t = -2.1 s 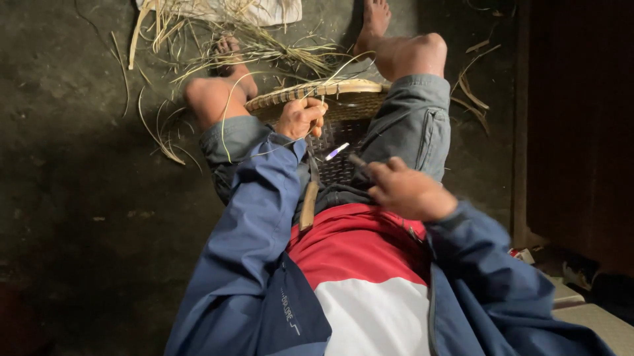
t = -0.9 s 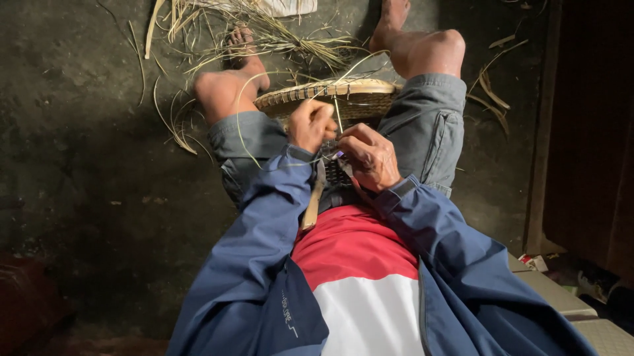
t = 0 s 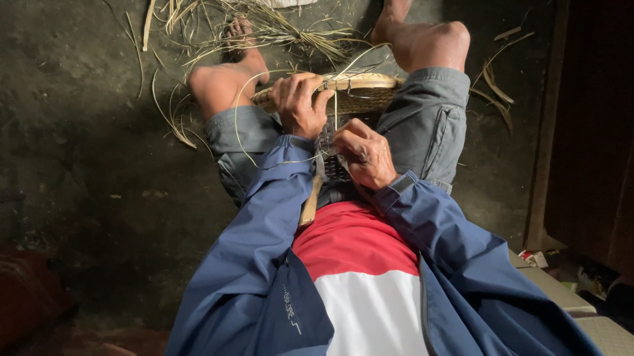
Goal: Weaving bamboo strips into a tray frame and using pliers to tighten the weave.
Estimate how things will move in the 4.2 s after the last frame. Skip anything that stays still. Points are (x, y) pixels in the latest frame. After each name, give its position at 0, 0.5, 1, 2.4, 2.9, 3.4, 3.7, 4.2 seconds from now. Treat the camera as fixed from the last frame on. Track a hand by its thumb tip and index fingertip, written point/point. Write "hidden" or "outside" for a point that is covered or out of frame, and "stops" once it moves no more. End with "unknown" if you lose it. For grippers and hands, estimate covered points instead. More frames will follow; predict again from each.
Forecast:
woven bamboo tray: (337, 91) (333, 90) (327, 86) (334, 89) (349, 87) (350, 100) (355, 100) (350, 105)
long thin bamboo strip: (336, 113) (328, 71) (340, 66) (348, 70) (367, 58) (361, 86) (368, 64) (357, 83)
left hand: (336, 89)/(322, 80) (334, 92)/(323, 81) (333, 88)/(320, 86) (338, 95)/(334, 89) (343, 95)/(337, 90) (341, 103)/(337, 95) (341, 104)/(336, 98) (339, 108)/(337, 102)
right hand: (344, 142)/(338, 150) (360, 71)/(344, 62) (352, 37)/(343, 32) (344, 81)/(348, 80) (448, 16)/(421, 32) (364, 78)/(366, 80) (503, 26)/(492, 35) (359, 87)/(362, 85)

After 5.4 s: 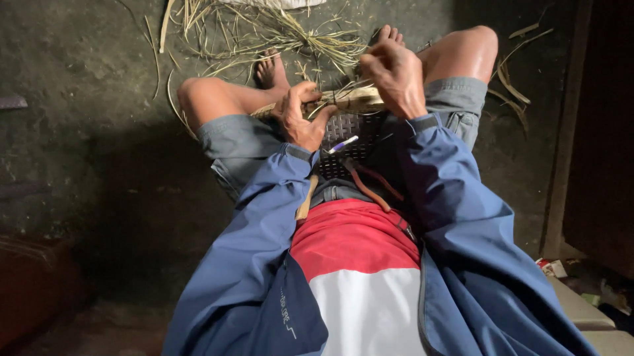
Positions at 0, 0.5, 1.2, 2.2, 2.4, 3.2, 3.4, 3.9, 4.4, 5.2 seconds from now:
long thin bamboo strip: (351, 85) (311, 77) (346, 83) (348, 83) (367, 80) (346, 89) (345, 82) (348, 90) (360, 82) (357, 87)
left hand: (337, 106)/(314, 86) (328, 103)/(304, 79) (332, 105)/(306, 81) (336, 104)/(319, 90) (337, 103)/(325, 88) (339, 103)/(333, 92) (340, 103)/(333, 91) (343, 103)/(340, 90) (347, 103)/(346, 94) (337, 117)/(337, 89)
right hand: (363, 58)/(366, 65) (314, 62)/(319, 73) (369, 61)/(380, 69) (363, 65)/(372, 66) (405, 54)/(413, 54) (355, 81)/(354, 83) (347, 78)/(352, 80) (370, 80)/(369, 81) (392, 90)/(389, 85) (385, 78)/(384, 80)

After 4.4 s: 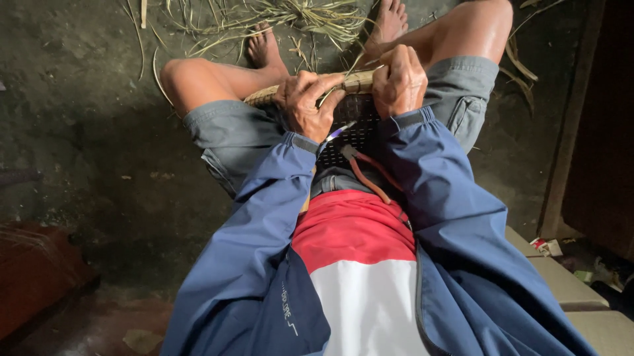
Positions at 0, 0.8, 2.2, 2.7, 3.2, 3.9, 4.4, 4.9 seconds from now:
woven bamboo tray: (342, 84) (334, 87) (331, 97) (328, 98) (331, 100) (328, 100) (330, 98) (333, 95)
long thin bamboo strip: (357, 62) (354, 69) (315, 165) hidden hidden (337, 90) (342, 91) (384, 35)
left hand: (343, 88)/(342, 78) (333, 102)/(332, 72) (329, 97)/(329, 91) (329, 96)/(327, 93) (332, 98)/(328, 94) stops
right hand: (393, 71)/(389, 65) (385, 58)/(384, 60) (300, 93)/(312, 107) unknown

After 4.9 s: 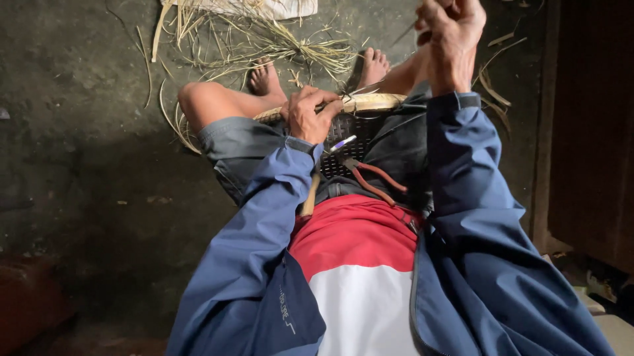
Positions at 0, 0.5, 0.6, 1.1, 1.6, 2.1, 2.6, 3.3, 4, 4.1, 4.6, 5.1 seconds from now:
long thin bamboo strip: (388, 46) (371, 76) (372, 77) (368, 77) (345, 97) (352, 92) (346, 94) (339, 99) (337, 97) (334, 97) (341, 96) (340, 98)
left hand: (343, 103)/(339, 102) (332, 99)/(331, 98) (331, 99)/(329, 100) (328, 116)/(327, 118) (329, 116)/(326, 120) (337, 116)/(336, 113) (329, 104)/(325, 105) (327, 104)/(325, 102) (329, 102)/(325, 102) (329, 102)/(325, 101) (333, 107)/(332, 102) (333, 100)/(334, 99)
right hand: (424, 2)/(426, 8) (417, 32)/(419, 26) (411, 35)/(415, 28) (413, 29)/(414, 24) (337, 80)/(339, 81) (357, 67)/(362, 61) (352, 83)/(357, 72) (351, 97)/(350, 92) (342, 92)/(347, 95) (340, 95)/(344, 96) (346, 90)/(342, 91) (352, 90)/(348, 91)

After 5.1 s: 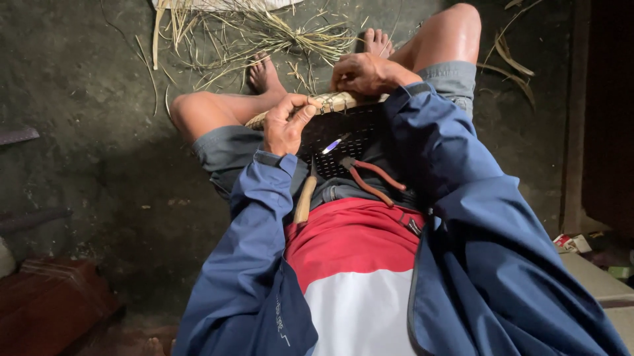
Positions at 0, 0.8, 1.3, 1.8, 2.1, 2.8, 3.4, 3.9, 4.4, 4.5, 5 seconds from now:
woven bamboo tray: (325, 104) (326, 102) (324, 104) (328, 100) (334, 102) (335, 101) (336, 102) (340, 102) (342, 98) (337, 99) (328, 102)
long thin bamboo strip: (324, 99) (333, 102) (333, 106) (325, 105) (345, 100) (387, 81) (413, 91) (491, 96) (361, 104) (353, 105) (357, 118)
left hand: (313, 105)/(315, 103) (326, 112)/(324, 108) (326, 114)/(322, 104) (339, 122)/(336, 112) (340, 122)/(336, 110) (339, 120)/(334, 111) (329, 127)/(324, 103) (325, 126)/(324, 111) (332, 122)/(328, 110) (332, 122)/(328, 109) (342, 117)/(346, 111)
right hand: (339, 87)/(334, 89) (364, 86)/(338, 91) (351, 92)/(341, 97) (342, 90)/(336, 87) (368, 76)/(369, 73) (465, 49)/(456, 46) (525, 71)/(516, 68) outside (383, 114)/(379, 110) (366, 115)/(371, 112) (370, 125)/(374, 125)

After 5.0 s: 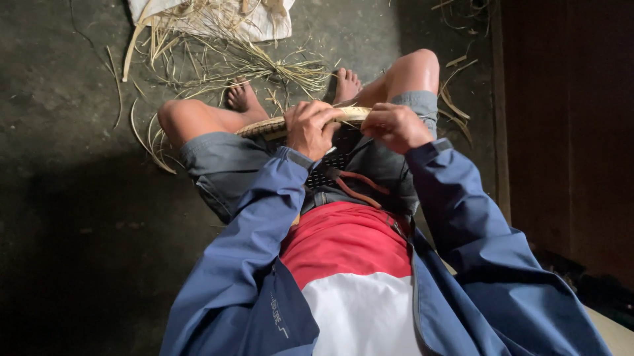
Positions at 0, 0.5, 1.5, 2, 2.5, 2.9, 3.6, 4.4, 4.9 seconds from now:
long thin bamboo strip: (352, 124) (398, 120) (498, 137) (479, 146) (289, 97) (241, 95) (317, 120) (322, 109) (322, 109)
left hand: (337, 124)/(342, 117) (382, 125)/(388, 123) (291, 114)/(283, 107) (231, 94)/(227, 107) outside/(43, 147) (121, 98)/(98, 82) (310, 114)/(313, 124) (296, 111)/(297, 115) (301, 124)/(303, 129)
right hand: (362, 130)/(366, 130) (436, 121)/(425, 128) outside/(622, 173) (633, 179)/(631, 182) (434, 85)/(433, 81) (338, 71)/(339, 79) (330, 122)/(323, 120) (331, 155)/(336, 160) (344, 166)/(344, 168)

